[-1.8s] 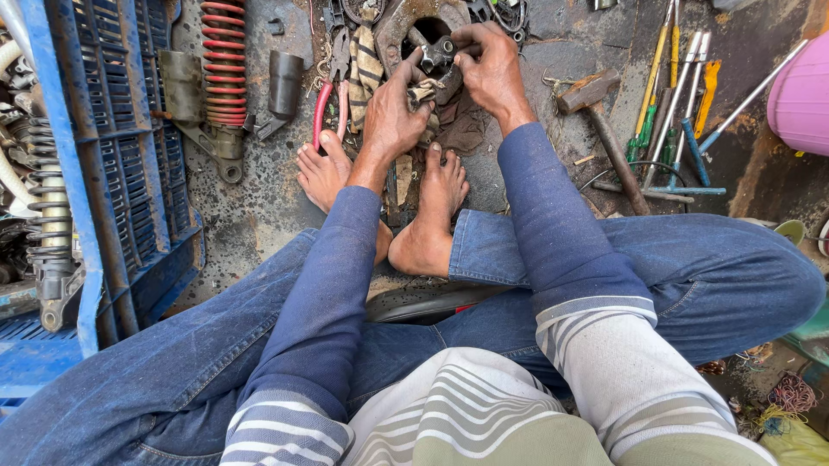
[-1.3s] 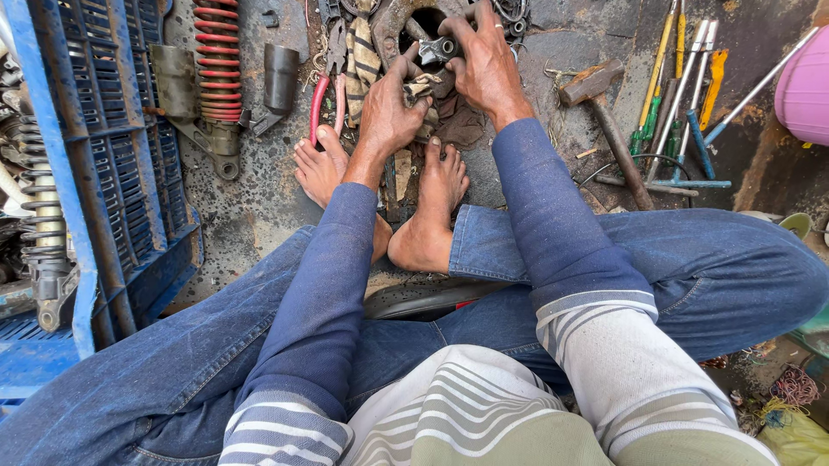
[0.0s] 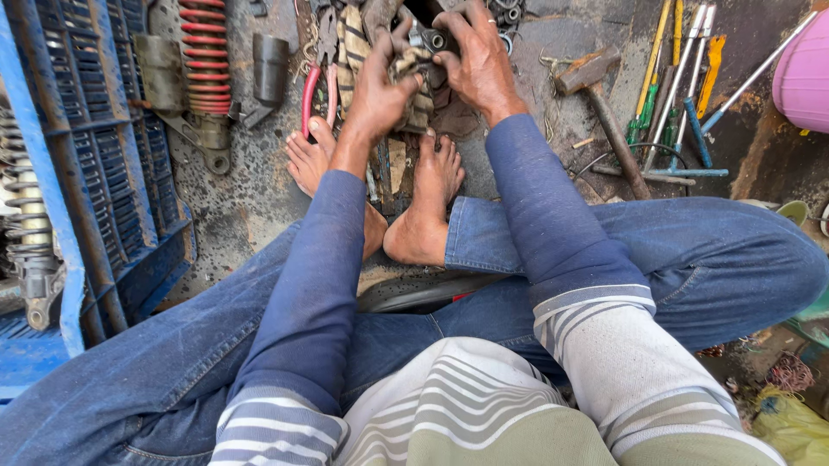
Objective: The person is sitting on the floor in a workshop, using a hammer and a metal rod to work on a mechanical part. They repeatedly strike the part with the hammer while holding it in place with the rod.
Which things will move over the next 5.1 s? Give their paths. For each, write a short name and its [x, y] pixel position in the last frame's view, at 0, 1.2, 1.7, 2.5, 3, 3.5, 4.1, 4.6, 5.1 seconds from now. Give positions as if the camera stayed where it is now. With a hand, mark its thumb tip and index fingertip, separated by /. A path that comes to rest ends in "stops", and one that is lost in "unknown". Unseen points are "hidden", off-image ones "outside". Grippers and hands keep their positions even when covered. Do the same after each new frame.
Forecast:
striped rag: [411, 78] [407, 87] [380, 89] [408, 95] [406, 90] [407, 93] [354, 53] [356, 86] [380, 97]
heavy hexagonal metal ring: [412, 16] [416, 27] [416, 29] [414, 27] [416, 28] [417, 26] [421, 34] [421, 34] [414, 35]
left hand: [418, 82]/[410, 58] [407, 86]/[405, 58] [354, 47]/[356, 42] [401, 83]/[405, 51] [401, 83]/[406, 52] [397, 86]/[405, 53] outside [289, 3]/[309, 52] [348, 57]/[341, 42]
right hand: [435, 58]/[439, 26] [424, 69]/[440, 47] [418, 70]/[439, 34] [420, 64]/[440, 49] [420, 72]/[440, 51] [420, 68]/[448, 48] [367, 82]/[371, 41] [364, 93]/[368, 95] [417, 69]/[447, 48]

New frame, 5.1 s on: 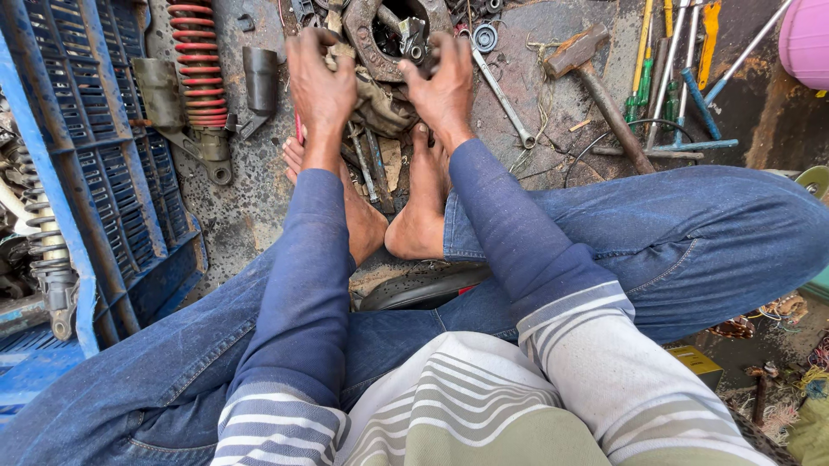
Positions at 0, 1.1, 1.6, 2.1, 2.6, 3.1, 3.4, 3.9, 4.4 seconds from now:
striped rag: [372, 97] [375, 99] [377, 100] [379, 99] [378, 98] [323, 82] stops
heavy hexagonal metal ring: [395, 32] [394, 33] [393, 36] [396, 36] [398, 38] [402, 47] [405, 45] [409, 50] [412, 51]
left hand: [338, 61]/[330, 48] [346, 58]/[337, 51] [346, 58]/[337, 53] [348, 57]/[338, 52] [346, 58]/[336, 53] [395, 70]/[377, 31] [415, 71]/[399, 40] [404, 71]/[401, 42] [406, 64]/[398, 47]
right hand: [405, 66]/[434, 43] [404, 54]/[431, 55] [406, 50]/[435, 55] [402, 50]/[430, 56] [429, 50]/[433, 55] [434, 41]/[442, 40] [435, 38]/[440, 38] [438, 29]/[449, 38] [438, 30]/[453, 44]

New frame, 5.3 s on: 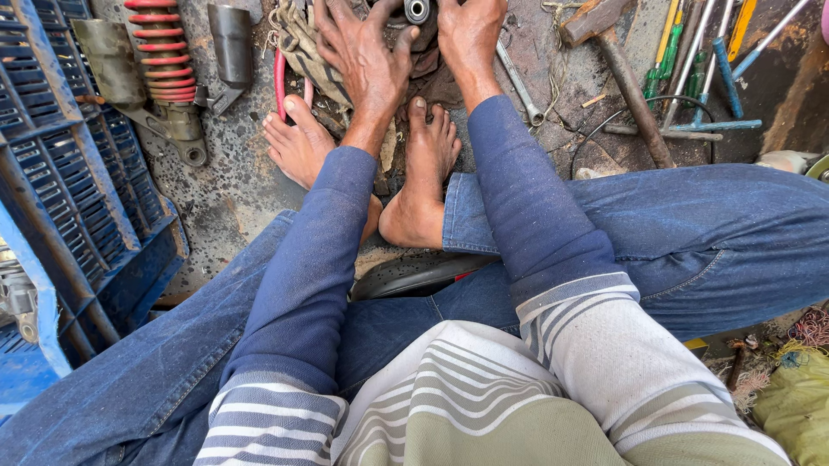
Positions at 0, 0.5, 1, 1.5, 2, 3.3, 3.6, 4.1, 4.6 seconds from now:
metal punch rod: [361, 154] [361, 154] [361, 154] [361, 154] [361, 154] [361, 154] [367, 172] [350, 136] [416, 28]
striped rag: [306, 50] [306, 50] [306, 50] [306, 50] [306, 50] [352, 64] [369, 81] [359, 78] [359, 89]
heavy hexagonal metal ring: [412, 16] [415, 20] [420, 22] [420, 28] [429, 15] stops
left hand: [419, 28]/[398, 4] [412, 23]/outside [409, 26]/[389, 3] [408, 24]/[389, 11] [375, 13]/outside [305, 73]/[298, 72] [342, 95]/[295, 57] [330, 98]/[321, 91] outside
right hand: outside/[459, 3] outside/[459, 8] [448, 1]/[454, 15] [449, 6]/[458, 17] outside/[475, 8] [383, 81]/[394, 53] [397, 102]/[401, 73] [381, 105]/[392, 86] [397, 118]/[383, 97]

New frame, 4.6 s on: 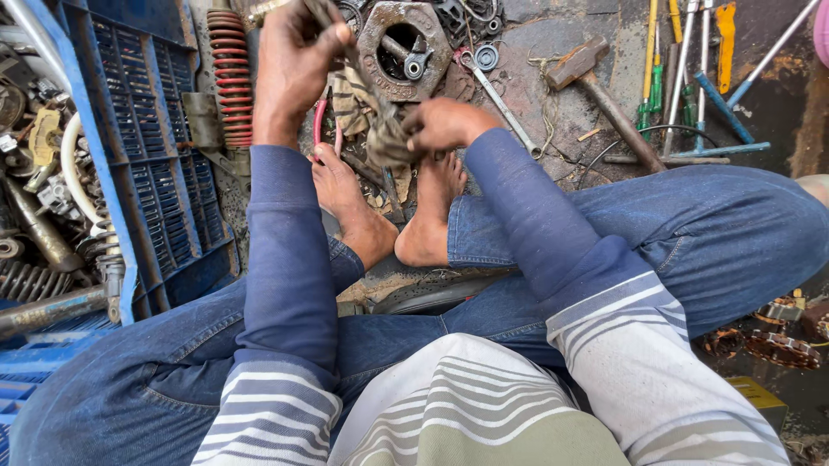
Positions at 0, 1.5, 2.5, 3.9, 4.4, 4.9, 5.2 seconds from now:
rusty hammer: [604, 101] [604, 101] [604, 101] [599, 88] outside [463, 11] outside
metal punch rod: [339, 32] [405, 34] [404, 40] [406, 37] [399, 42] [397, 55] [387, 41]
striped rag: [378, 127] [381, 153] [377, 149] [309, 94] stops
left hand: [346, 30]/[341, 30] [424, 45]/[418, 38] [419, 51]/[418, 42] [429, 46]/[415, 44] [422, 51]/[410, 48] [415, 47]/[418, 34] [421, 45]/[409, 39]
right hand: [411, 150]/[402, 135] [378, 183]/[387, 156] [380, 181]/[383, 151] [604, 132]/[614, 121] [606, 48]/[598, 0] [532, 62]/outside [548, 46]/outside

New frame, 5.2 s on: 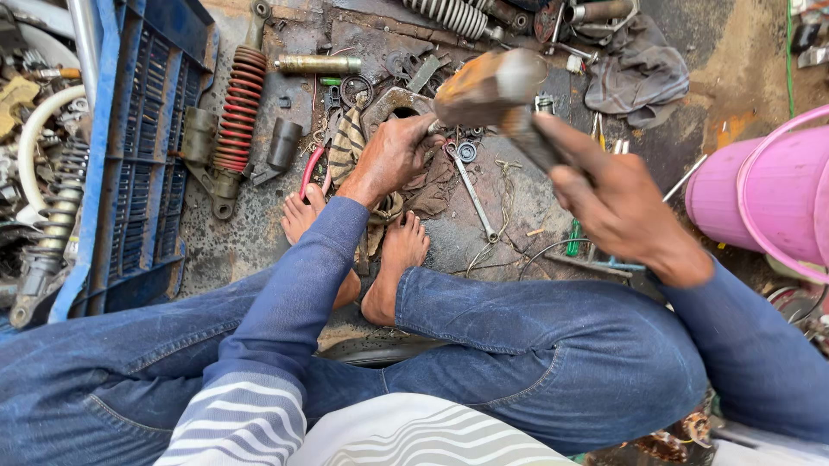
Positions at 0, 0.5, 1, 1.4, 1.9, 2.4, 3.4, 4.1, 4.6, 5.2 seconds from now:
rusty hammer: [516, 119] [521, 112] [496, 145] [489, 144] [484, 137] [484, 138] [482, 133] [552, 102] [738, 97] [605, 115]
left hand: [442, 138]/[433, 130] [430, 134]/[434, 124] [431, 139]/[434, 132] [441, 145]/[445, 130] [455, 130]/[455, 128] [456, 120]/[459, 108] [452, 128]/[454, 130] [447, 106]/[431, 120] [447, 117]/[436, 122] [446, 115]/[421, 127]
right hand: [558, 171]/[546, 113] [561, 169]/[547, 112] [534, 183]/[515, 134] [527, 182]/[510, 134] [524, 179]/[506, 129] [522, 181]/[506, 129] [525, 176]/[508, 129] [589, 174]/[576, 123] [612, 153]/[605, 132] [629, 166]/[623, 115]

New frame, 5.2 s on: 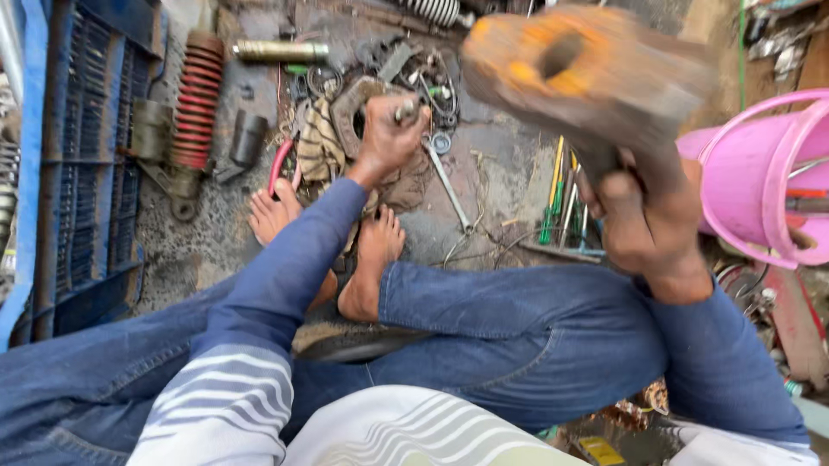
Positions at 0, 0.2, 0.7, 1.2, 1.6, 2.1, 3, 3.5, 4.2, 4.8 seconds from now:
rusty hammer: [596, 116] [590, 115] [598, 189] outside [710, 267] [490, 171] [475, 139] [453, 142] [479, 143] [470, 172]
metal punch rod: [402, 116] [400, 108] [407, 103] [400, 91] [370, 91] [386, 121] [402, 122] [394, 123] [390, 131] [315, 160]
left hand: [425, 109]/[400, 121] [430, 111]/[397, 125] [432, 111]/[407, 129] [421, 89]/[414, 92] [396, 91]/[399, 114] [406, 100]/[405, 105] [418, 111]/[419, 109] [411, 116]/[410, 115] [405, 125]/[405, 129] [365, 123]/[347, 109]
right hand: [615, 166]/[611, 116] [607, 154]/[630, 95] [639, 241]/[558, 208] outside [667, 333]/[650, 299] [497, 233]/[504, 189] [485, 203]/[494, 139] [468, 200]/[475, 137] [497, 199]/[500, 168] [473, 172]/[456, 176]

